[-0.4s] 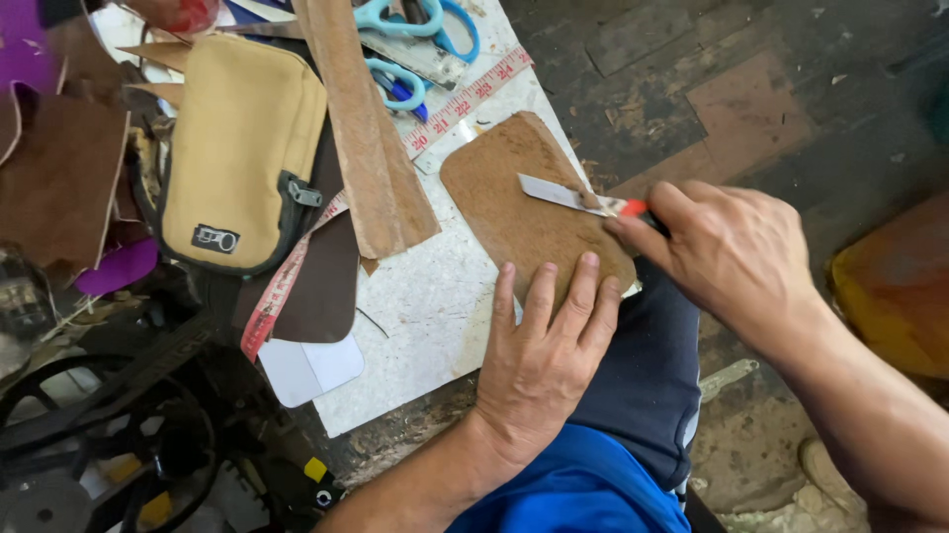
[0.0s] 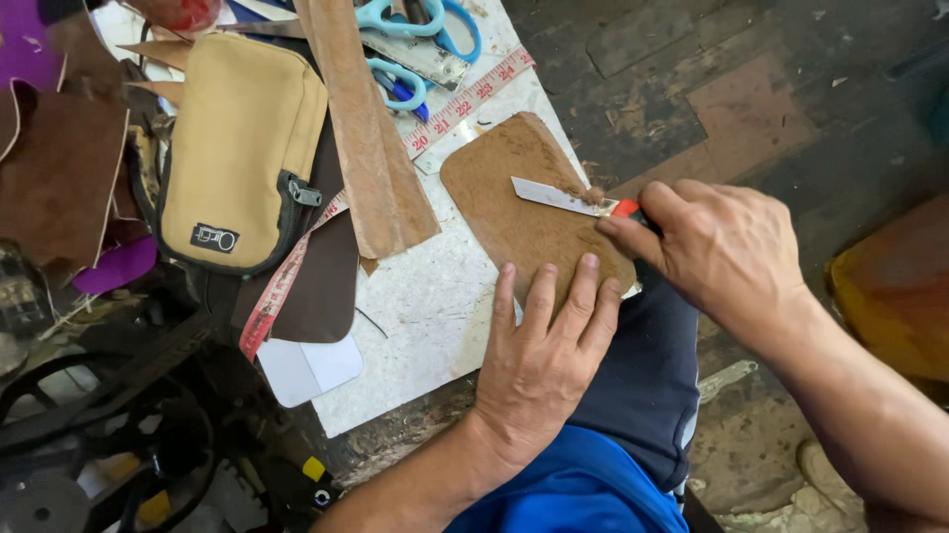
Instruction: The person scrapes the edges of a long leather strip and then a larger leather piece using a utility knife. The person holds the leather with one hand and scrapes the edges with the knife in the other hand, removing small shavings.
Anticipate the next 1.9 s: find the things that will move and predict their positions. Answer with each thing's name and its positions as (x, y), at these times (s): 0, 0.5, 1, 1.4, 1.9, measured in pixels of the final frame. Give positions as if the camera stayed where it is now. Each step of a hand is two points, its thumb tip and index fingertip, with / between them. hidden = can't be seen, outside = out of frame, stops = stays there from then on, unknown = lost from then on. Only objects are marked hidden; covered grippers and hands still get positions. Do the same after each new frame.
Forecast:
red-handled utility knife: (590, 204) (605, 205) (596, 180) (615, 208) (625, 243)
tan rounded leather piece: (534, 215) (538, 218) (535, 216) (555, 266) (558, 270)
left hand: (597, 311)/(612, 285) (597, 310)/(614, 286) (596, 314)/(612, 285) (604, 333)/(637, 310) (596, 321)/(618, 293)
right hand: (608, 224)/(673, 228) (619, 217)/(682, 227) (611, 193)/(677, 202) (633, 219)/(696, 235) (648, 264)/(709, 280)

